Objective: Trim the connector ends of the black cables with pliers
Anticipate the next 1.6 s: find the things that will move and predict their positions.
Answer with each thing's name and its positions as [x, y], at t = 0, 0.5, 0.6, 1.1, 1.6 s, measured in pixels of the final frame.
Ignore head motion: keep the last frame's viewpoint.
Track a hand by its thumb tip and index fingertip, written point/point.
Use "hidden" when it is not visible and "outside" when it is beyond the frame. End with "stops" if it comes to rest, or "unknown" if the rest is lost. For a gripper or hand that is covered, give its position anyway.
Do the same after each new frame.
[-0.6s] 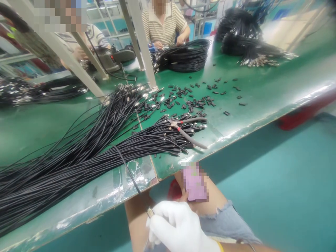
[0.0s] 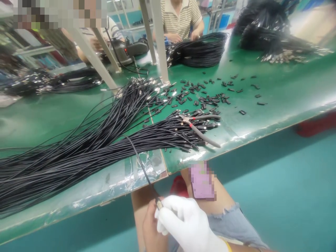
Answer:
black cable with metal connector: [143, 169] [142, 169] [142, 169] [142, 169] [137, 171]
left hand: [165, 199]/[165, 200] [165, 205]/[163, 202] [168, 206]/[167, 203] [153, 202]/[158, 200] [155, 208]/[153, 203]
right hand: [161, 216]/[160, 228] [161, 217]/[161, 232] [162, 219]/[160, 233] [161, 214]/[170, 226] [160, 219]/[172, 231]

